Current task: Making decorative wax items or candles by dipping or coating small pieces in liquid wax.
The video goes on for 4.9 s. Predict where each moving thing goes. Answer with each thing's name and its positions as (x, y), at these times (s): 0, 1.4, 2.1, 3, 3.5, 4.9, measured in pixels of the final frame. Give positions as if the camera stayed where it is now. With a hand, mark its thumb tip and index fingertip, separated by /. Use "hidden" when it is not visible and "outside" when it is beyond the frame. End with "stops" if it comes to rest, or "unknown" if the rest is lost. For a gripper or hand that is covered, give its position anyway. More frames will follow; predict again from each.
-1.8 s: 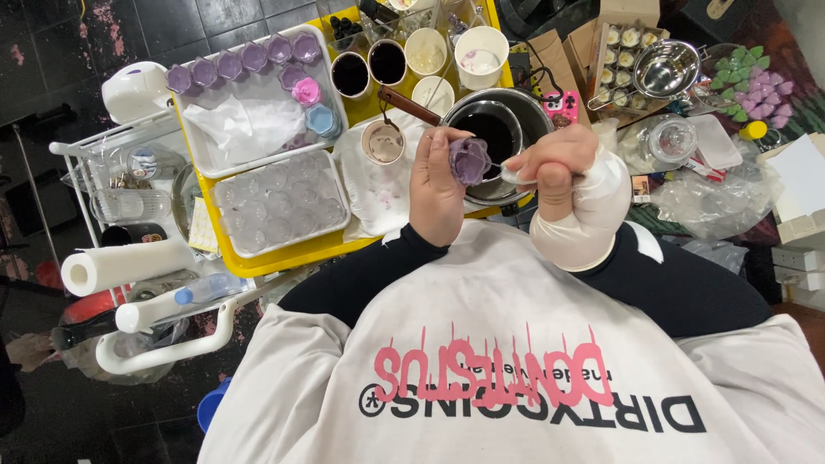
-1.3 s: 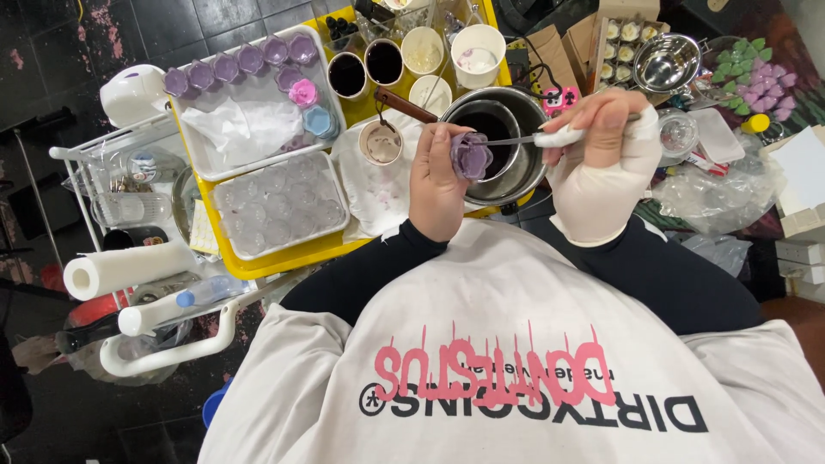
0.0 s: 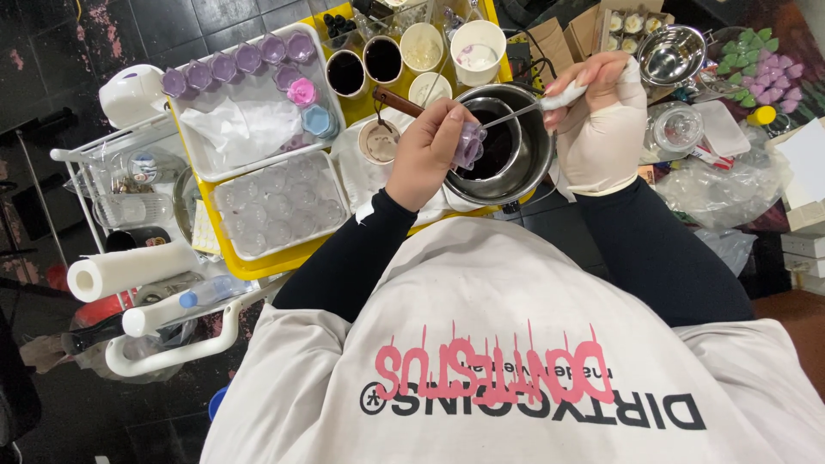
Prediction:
small clear hexagonal cup with purple wax: (469, 144) (472, 142) (461, 131) (447, 147) (440, 151) (435, 160)
thin metal spatula with white wrapped handle: (536, 106) (552, 119) (512, 144) (545, 124) (522, 133) (508, 114)
left hand: (459, 112)/(472, 127) (464, 118)/(463, 120) (451, 105)/(457, 114) (424, 121)/(456, 124) (416, 123)/(450, 128) (414, 133)/(445, 141)
right hand: (616, 66)/(586, 85) (629, 76)/(598, 94) (525, 161)/(525, 166) (605, 114)/(582, 120) (564, 120)/(551, 126) (561, 80)/(539, 96)

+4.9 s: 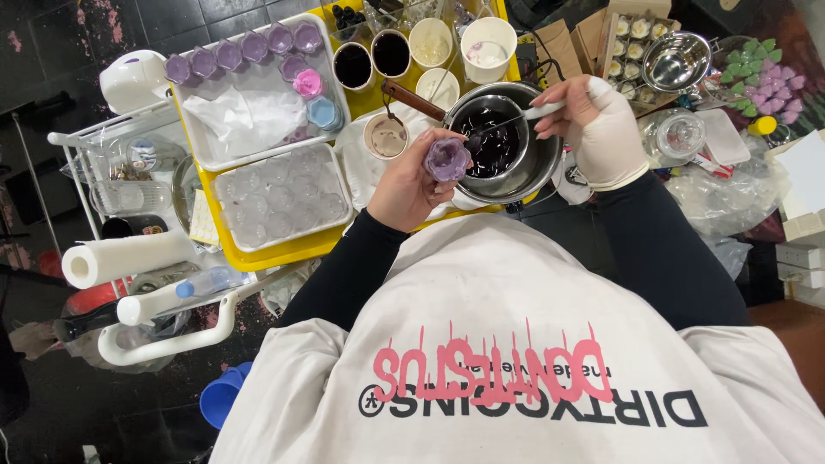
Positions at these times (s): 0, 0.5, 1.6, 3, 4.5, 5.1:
small clear hexagonal cup with purple wax: (447, 160) (446, 161) (447, 161) (465, 145) (466, 157) (471, 149)
thin metal spatula with white wrapped handle: (522, 116) (535, 120) (559, 126) (533, 174) (493, 159) (488, 183)
left hand: (428, 131)/(458, 141) (426, 133)/(457, 140) (430, 134)/(459, 142) (435, 125)/(465, 125) (441, 131)/(462, 123) (447, 120)/(469, 126)
right hand: (577, 84)/(554, 100) (577, 85)/(562, 79) (613, 91)/(599, 77) (582, 242)/(570, 208) (513, 188)/(515, 183) (502, 242)/(503, 226)

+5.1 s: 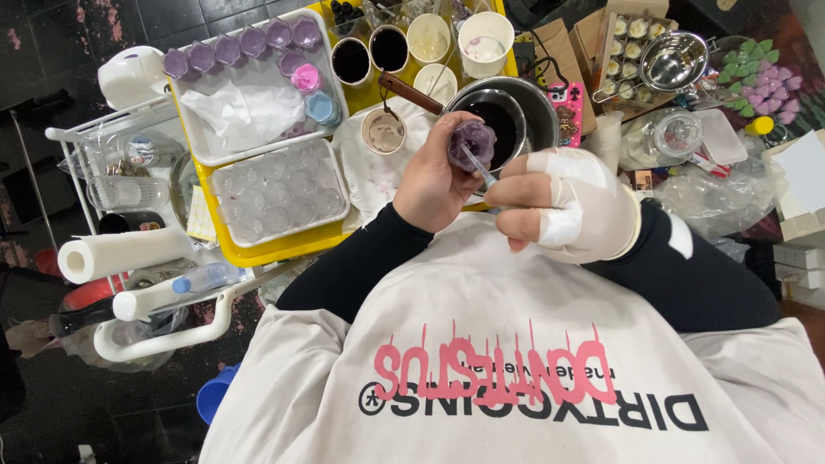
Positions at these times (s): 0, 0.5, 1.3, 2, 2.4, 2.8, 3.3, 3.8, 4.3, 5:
small clear hexagonal cup with purple wax: (472, 146) (474, 148) (472, 158) (470, 165) (467, 149) (467, 149) (470, 159) (471, 160) (479, 162) (472, 148)
thin metal spatula with white wrapped handle: (490, 180) (510, 183) (512, 201) (524, 182) (507, 206) (507, 197) (500, 187) (512, 185) (519, 194) (517, 204)
left hand: (447, 117)/(470, 122) (452, 129)/(469, 125) (454, 127)/(474, 140) (458, 135)/(473, 149) (440, 122)/(464, 132) (440, 123)/(465, 131) (446, 126)/(458, 133) (449, 127)/(465, 139) (459, 132)/(475, 142) (443, 127)/(471, 122)
right hand: (504, 240)/(505, 224) (528, 239)/(535, 221) (536, 279)/(544, 248) (549, 245)/(555, 222) (517, 276)/(526, 254) (508, 265)/(521, 245) (505, 243)/(517, 219) (538, 245)/(538, 219) (537, 259)/(549, 236) (523, 285)/(535, 257)

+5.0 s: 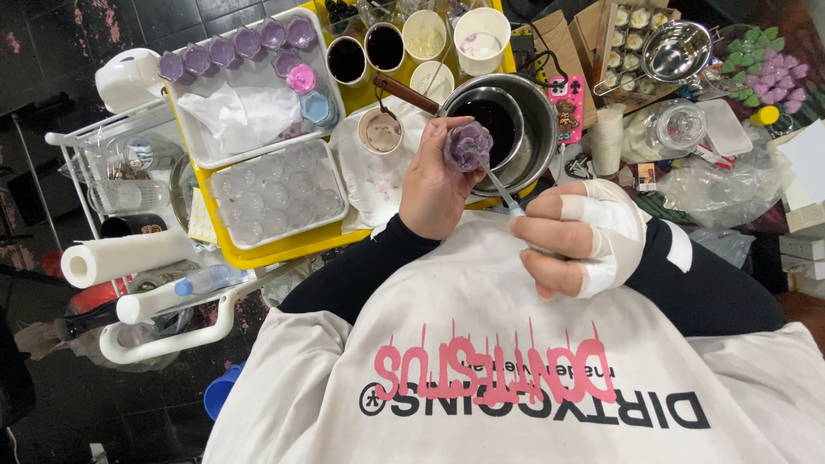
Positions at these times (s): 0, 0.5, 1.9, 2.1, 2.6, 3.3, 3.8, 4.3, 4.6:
small clear hexagonal cup with purple wax: (468, 147) (466, 148) (481, 135) (475, 136) (459, 137) (439, 140) (429, 174) (437, 157) (439, 150)
thin metal spatula with white wrapped handle: (512, 204) (495, 201) (539, 132) (538, 135) (532, 147) (534, 143) (528, 128) (549, 137) (553, 128)
left hand: (438, 126)/(466, 121) (434, 130)/(455, 130) (478, 124)/(471, 118) (483, 122)/(474, 117) (490, 120)/(481, 114) (413, 113)/(438, 119) (406, 139)/(426, 151) (409, 132)/(430, 118) (410, 129)/(438, 127)
right hand: (520, 285)/(530, 258) (481, 266)/(496, 247) (614, 123)/(587, 125) (608, 128)/(584, 131) (582, 150)/(566, 148) (573, 148)/(561, 151) (553, 132)/(548, 136) (582, 159)/(575, 155) (616, 112)/(601, 126)

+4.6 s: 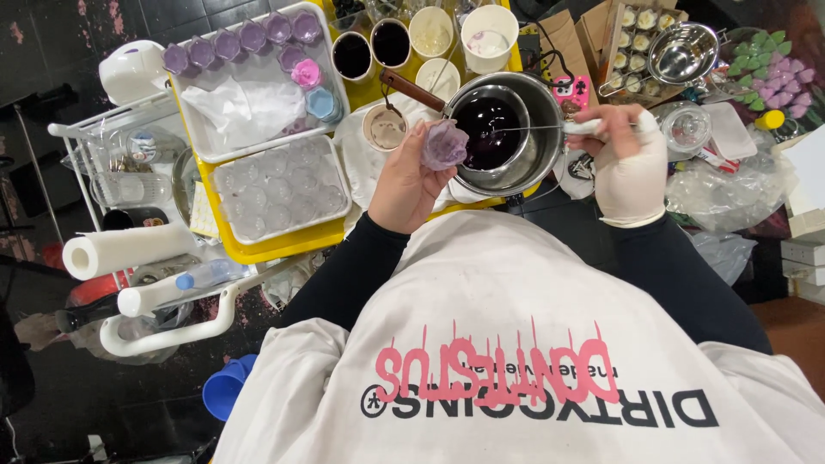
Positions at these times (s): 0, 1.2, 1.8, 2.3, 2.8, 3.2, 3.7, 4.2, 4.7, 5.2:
small clear hexagonal cup with purple wax: (445, 146) (472, 149) (471, 152) (471, 146) (452, 146) (449, 156) (447, 159) (445, 162) (452, 158) (465, 146)
thin metal spatula with white wrapped handle: (559, 126) (550, 146) (538, 165) (541, 157) (569, 128) (540, 123) (536, 110) (557, 116) (578, 117) (589, 132)
left hand: (416, 125)/(445, 123) (451, 128)/(472, 128) (446, 126)/(469, 132) (450, 125)/(467, 126) (428, 128)/(446, 129) (421, 136)/(439, 137) (418, 139)/(438, 141) (417, 142)/(437, 144) (426, 140)/(449, 137) (441, 120)/(464, 124)
right hand: (623, 111)/(609, 125) (624, 178)/(601, 161) (591, 201)/(579, 180) (610, 146)/(588, 154) (650, 115)/(622, 119) (580, 104)/(566, 114) (581, 86)/(567, 98) (629, 86)/(599, 118) (657, 81)/(630, 102) (716, 127)/(671, 127)

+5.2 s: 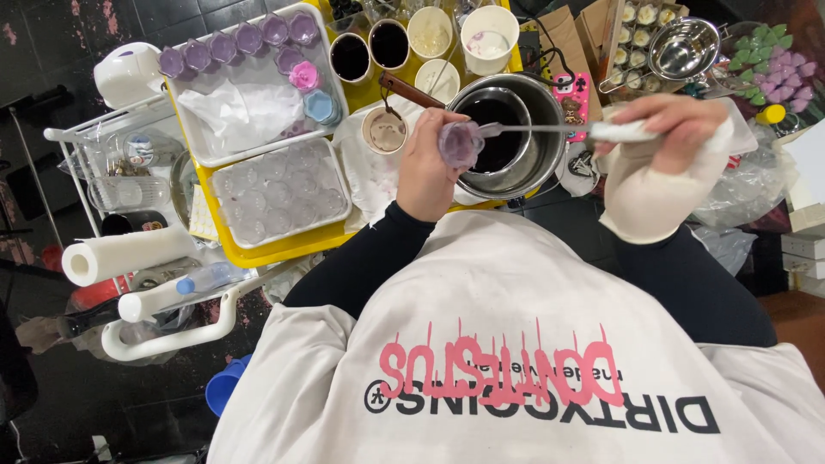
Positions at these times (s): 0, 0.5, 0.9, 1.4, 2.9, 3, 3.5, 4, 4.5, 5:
small clear hexagonal cup with purple wax: (460, 144) (456, 149) (458, 156) (457, 161) (478, 134) (478, 131) (440, 128) (422, 142) (408, 138) (405, 139)
thin metal spatula with white wrapped handle: (584, 129) (505, 195) (504, 202) (512, 199) (538, 163) (539, 163) (534, 148) (514, 153) (539, 128) (554, 127)
left hand: (435, 119)/(458, 122) (432, 109)/(455, 123) (439, 114)/(459, 131) (439, 120)/(457, 137) (463, 99)/(478, 111) (464, 99)/(478, 108) (410, 100)/(444, 106) (394, 129)/(417, 120) (363, 124)/(407, 101) (363, 120)/(408, 103)
right hand: (711, 122)/(666, 122) (521, 268)/(534, 240) (522, 277)/(535, 245) (550, 290)/(553, 244) (597, 217)/(581, 191) (595, 218)/(581, 192) (550, 158)/(555, 161) (526, 165)/(528, 160) (605, 107)/(582, 127) (630, 98)/(602, 130)

